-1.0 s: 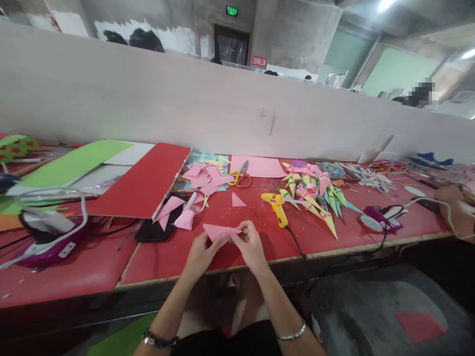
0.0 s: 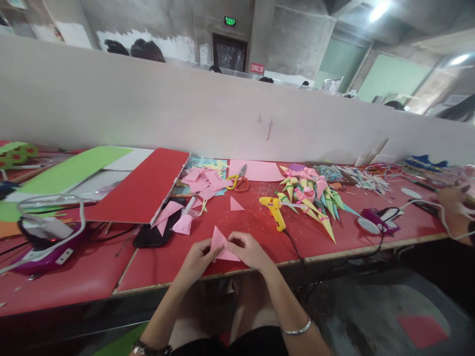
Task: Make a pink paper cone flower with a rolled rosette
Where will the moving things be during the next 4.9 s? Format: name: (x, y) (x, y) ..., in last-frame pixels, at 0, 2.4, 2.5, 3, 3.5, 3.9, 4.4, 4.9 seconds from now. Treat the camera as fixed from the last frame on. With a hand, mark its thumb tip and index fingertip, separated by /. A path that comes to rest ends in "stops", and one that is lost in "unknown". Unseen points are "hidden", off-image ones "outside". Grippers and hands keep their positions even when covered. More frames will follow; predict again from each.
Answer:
large pink paper triangle: (222, 246) (229, 235) (228, 238) (229, 245) (228, 248) (223, 254) (222, 261) (230, 251)
left hand: (225, 246)/(218, 256) (219, 243)/(215, 228) (227, 246)/(222, 237) (222, 239)/(214, 261) (225, 242)/(221, 260) (230, 254)/(227, 260) (226, 254)/(227, 264) (227, 254)/(228, 257)
right hand: (226, 245)/(227, 249) (231, 236)/(230, 237) (230, 237)/(229, 238) (230, 244)/(229, 257) (224, 262)/(226, 245) (222, 263)/(223, 253) (228, 259)/(221, 257) (232, 252)/(231, 251)

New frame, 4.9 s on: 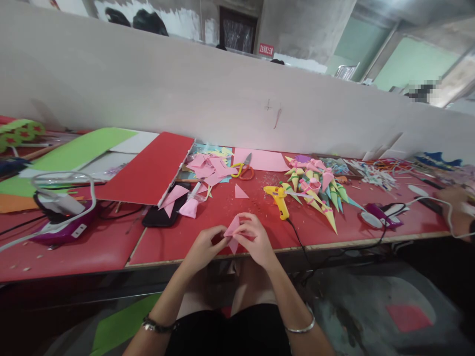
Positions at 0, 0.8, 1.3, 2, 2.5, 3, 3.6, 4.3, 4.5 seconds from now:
large pink paper triangle: (233, 234) (236, 232) (234, 231) (232, 230) (235, 228) (232, 224) (231, 226) (228, 242) (230, 237)
left hand: (230, 237)/(231, 240) (233, 234)/(226, 248) (231, 229)/(224, 245) (231, 236)/(229, 253) (236, 234)/(234, 246) (231, 230)/(231, 248) (228, 232)/(226, 247) (227, 232)/(221, 236) (226, 229)/(221, 235)
right hand: (235, 235)/(234, 235) (236, 230)/(236, 228) (243, 232)/(232, 224) (235, 236)/(231, 238) (236, 231)/(239, 221) (233, 227)/(235, 237) (235, 229)/(234, 239) (231, 238)/(230, 247) (226, 243)/(228, 253)

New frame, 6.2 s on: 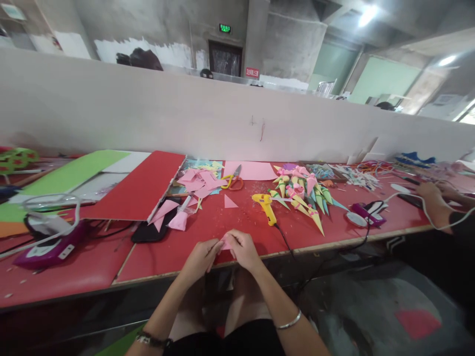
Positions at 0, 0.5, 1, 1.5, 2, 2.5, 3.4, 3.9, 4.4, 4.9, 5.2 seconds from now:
large pink paper triangle: (226, 243) (221, 241) (222, 243) (219, 243) (219, 240) (225, 240) (221, 233) (218, 228) (195, 210) (193, 207) (195, 202)
thin wooden stick: (198, 205) (198, 205) (198, 205) (198, 205) (198, 205) (198, 205) (198, 205) (198, 205) (197, 199) (197, 193) (236, 164)
left hand: (223, 241)/(216, 257) (225, 238)/(221, 252) (226, 233)/(221, 251) (218, 235)/(216, 247) (213, 234)/(214, 243) (229, 240)/(228, 236) (220, 236)/(227, 230) (218, 230)/(224, 230) (197, 209)/(193, 211) (198, 204)/(191, 212) (197, 202)/(193, 207)
right hand: (226, 233)/(224, 245) (224, 236)/(221, 241) (226, 241)/(221, 242) (222, 236)/(222, 246) (224, 236)/(224, 242) (235, 239)/(228, 235) (252, 236)/(248, 242) (226, 220)/(218, 216) (198, 206)/(197, 208) (198, 190)/(193, 189) (244, 162)/(242, 164)

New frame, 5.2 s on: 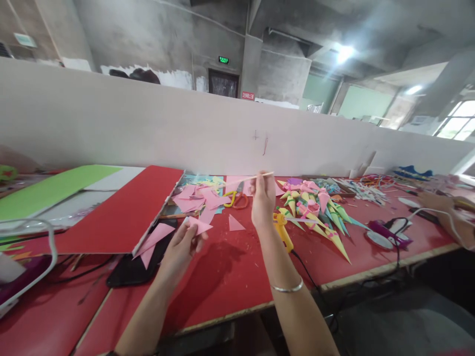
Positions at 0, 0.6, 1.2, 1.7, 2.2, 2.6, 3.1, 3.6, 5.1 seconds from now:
large pink paper triangle: (199, 225) (207, 227) (196, 223) (213, 232) (214, 235) (215, 234) (211, 235) stops
thin wooden stick: (250, 178) (245, 205) (228, 213) (250, 235) (243, 238) (242, 238) (244, 234) (243, 236) (243, 240)
left hand: (202, 225)/(197, 231) (209, 226)/(206, 231) (198, 225)/(197, 230) (217, 232)/(211, 240) (215, 235)/(209, 246) (217, 236)/(216, 251) (216, 237)/(214, 250) (218, 238)/(216, 250) (221, 241)/(212, 251)
right hand: (260, 176)/(256, 178) (259, 189)/(253, 194) (253, 199)/(252, 196) (221, 237)/(218, 231) (223, 241)/(224, 246) (223, 237)/(230, 249) (219, 245)/(222, 241) (219, 244)/(219, 245) (215, 244)/(218, 243)

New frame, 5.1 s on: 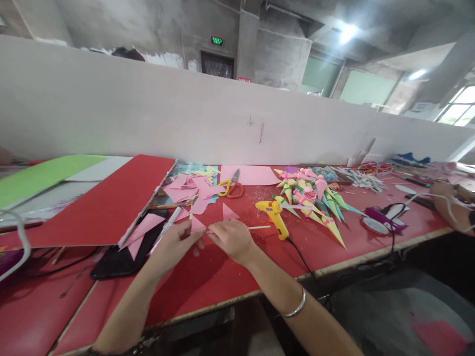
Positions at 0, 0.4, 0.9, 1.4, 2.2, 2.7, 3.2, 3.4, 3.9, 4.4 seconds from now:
large pink paper triangle: (197, 226) (195, 228) (199, 230) (199, 232) (201, 236) (200, 236) (201, 249) (202, 256) (205, 250) (195, 221)
thin wooden stick: (236, 229) (234, 234) (234, 238) (233, 234) (232, 237) (228, 235) hidden hidden hidden (237, 229)
left hand: (211, 232)/(202, 242) (205, 230)/(191, 250) (207, 233)/(197, 255) (208, 233)/(196, 259) (210, 234)/(211, 242) (211, 234)/(213, 244) (214, 249)/(219, 254) (216, 253)/(221, 264) (209, 246)/(218, 255) (188, 220)/(198, 217)
right hand: (206, 235)/(210, 234) (201, 241)/(207, 239) (207, 240)/(210, 245) (208, 240)/(210, 240) (212, 239)/(215, 251) (210, 239)/(208, 241) (213, 247)/(217, 259) (215, 252)/(220, 263) (211, 247)/(213, 258) (218, 229)/(215, 233)

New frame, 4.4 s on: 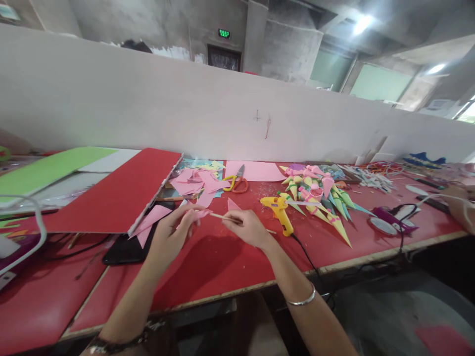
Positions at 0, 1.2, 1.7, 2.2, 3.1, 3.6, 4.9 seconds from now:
large pink paper triangle: (201, 213) (207, 227) stops
small pink paper triangle: (232, 206) (223, 201) (200, 210) (197, 214) (198, 209) (194, 209) (192, 220)
thin wooden stick: (242, 222) (247, 210) (231, 212) (226, 216) (228, 216) (233, 214) (226, 219)
left hand: (194, 212)/(204, 209) (203, 216)/(198, 204) (206, 216)/(202, 230) (192, 208)/(209, 224) (199, 214)/(203, 203) (202, 213)/(200, 218) (201, 227)/(190, 234)
right hand: (223, 222)/(220, 225) (228, 200)/(224, 198) (212, 210)/(209, 204) (208, 219)/(203, 216) (202, 225)/(207, 221) (201, 220)/(204, 217) (202, 223)/(203, 229)

